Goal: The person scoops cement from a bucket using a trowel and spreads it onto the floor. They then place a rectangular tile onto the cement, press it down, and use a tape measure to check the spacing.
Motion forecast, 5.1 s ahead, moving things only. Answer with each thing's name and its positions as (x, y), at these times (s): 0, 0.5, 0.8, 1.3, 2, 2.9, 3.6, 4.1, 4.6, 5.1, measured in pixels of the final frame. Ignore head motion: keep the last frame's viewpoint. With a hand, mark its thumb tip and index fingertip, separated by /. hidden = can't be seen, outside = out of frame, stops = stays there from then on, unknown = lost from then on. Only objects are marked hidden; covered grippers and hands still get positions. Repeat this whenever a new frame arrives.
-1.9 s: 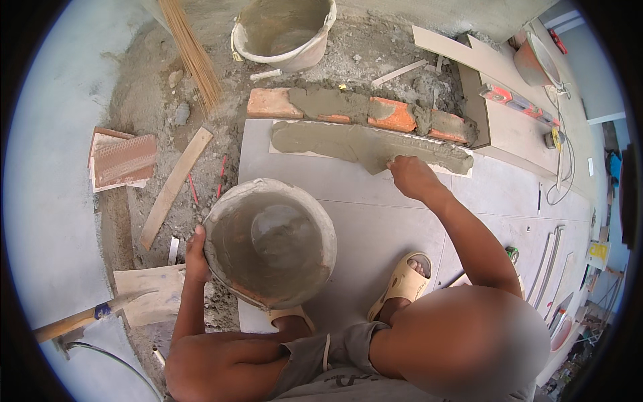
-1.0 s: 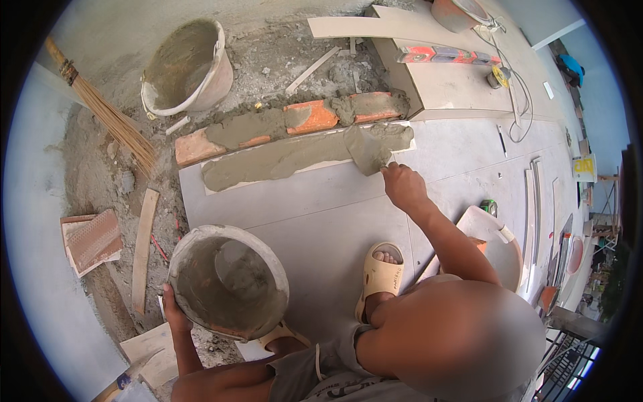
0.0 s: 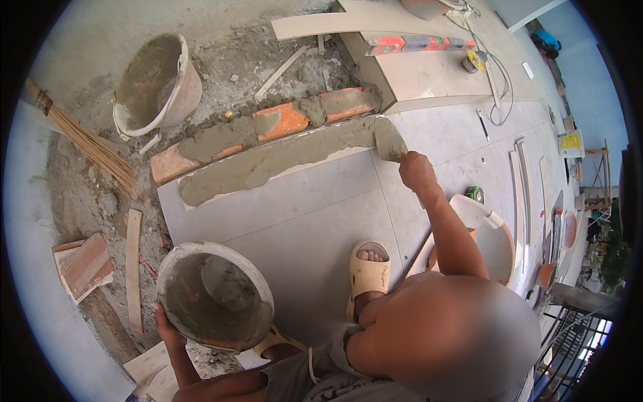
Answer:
cement bucket: (215, 296) (217, 297) (217, 297) (215, 298) (230, 293) (257, 283) stops
wooden-handled trowel: (401, 157) (383, 181) (313, 191) (233, 194) (278, 259) (285, 272) stops
green tape measure: (474, 194) (474, 194) (474, 194) (474, 194) (474, 194) (474, 194) (474, 194) (474, 194) (481, 198) (386, 142)
left hand: (153, 303)/(168, 291) (155, 304)/(170, 293) (159, 304)/(172, 294) (164, 301)/(180, 294) (179, 293)/(196, 284) (181, 226)/(178, 221) (185, 225)/(182, 221) (180, 244)/(175, 228) (164, 240)/(152, 228) (242, 203)/(239, 197)
right hand: (399, 156)/(407, 164) (384, 175)/(387, 193) (311, 191)/(323, 200) (230, 199)/(241, 191) (298, 267)/(287, 251) (390, 149)/(391, 145) (391, 146)/(390, 146) (417, 160)/(419, 161) (474, 190)/(479, 191) (413, 115)/(410, 117)

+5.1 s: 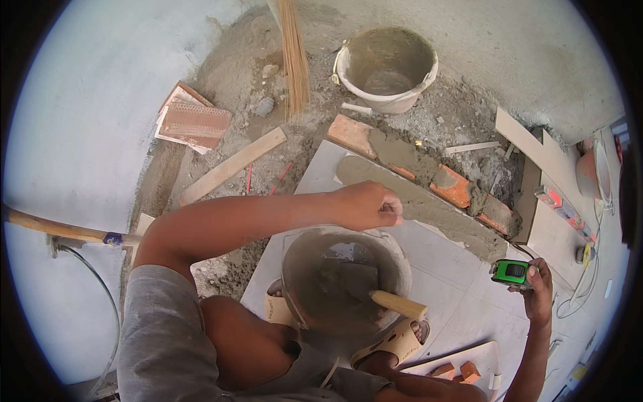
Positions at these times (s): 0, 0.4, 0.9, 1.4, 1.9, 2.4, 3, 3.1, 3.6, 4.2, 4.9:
green tape measure: (512, 273) (430, 229) (450, 250) (454, 281) (467, 272) (475, 277) (473, 328) (460, 355) outside hidden hidden
left hand: (400, 224)/(396, 215) (423, 213)/(425, 220) (332, 155)/(331, 160) (318, 168)/(314, 170) (320, 167)/(316, 169) (317, 163)/(316, 166) (274, 167)/(279, 168) (256, 233)/(273, 215) (210, 341)/(224, 319) (171, 371)/(196, 332) outside
right hand: (535, 269)/(530, 268) (450, 230)/(443, 222) (449, 248)/(460, 257) (451, 266)/(465, 277) (465, 257)/(475, 264) (462, 260)/(475, 268) (456, 310)/(461, 328) (450, 337)/(447, 353) outside outside/(173, 400) (154, 374)/(154, 366)

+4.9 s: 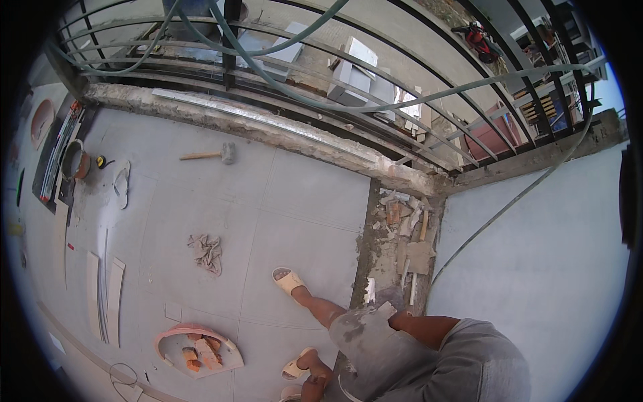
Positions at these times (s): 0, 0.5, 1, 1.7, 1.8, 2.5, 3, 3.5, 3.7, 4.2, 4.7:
green tape measure: hidden hidden (316, 301) (129, 373) (130, 374) (111, 350) (65, 315) (48, 299) (43, 303) hidden hidden
left hand: (322, 371)/(314, 368) (249, 353)/(244, 349) (178, 359)/(181, 354) (114, 371)/(125, 358) (116, 371)/(128, 364) (100, 340)/(112, 341) (58, 307)/(68, 310) (44, 296)/(51, 296) (40, 297)/(45, 299) unknown
right hand: (392, 328)/(392, 325) (379, 321)/(382, 317) (282, 289)/(306, 284) (123, 250)/(128, 235) (99, 219)/(104, 208) (92, 171)/(97, 170) (57, 166)/(59, 165) (26, 164)/(27, 162) (25, 165)/(26, 166) unknown

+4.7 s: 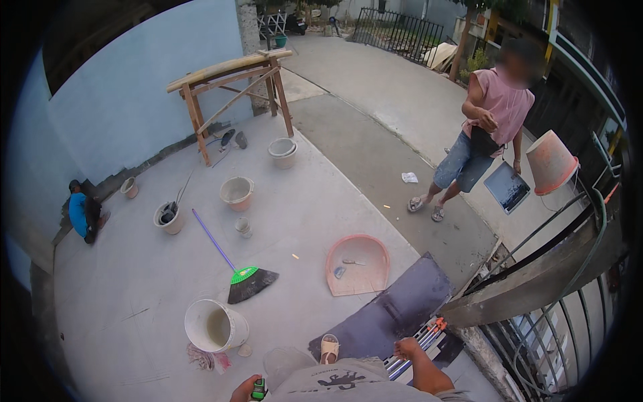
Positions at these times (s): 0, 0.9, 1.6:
green tape measure: (259, 389) (254, 222) (288, 177)
left hand: (260, 375)/(260, 381) (259, 214)/(257, 221) (296, 172)/(294, 178)
right hand: (394, 344)/(394, 347) (351, 247)/(351, 251) (387, 177)/(387, 181)

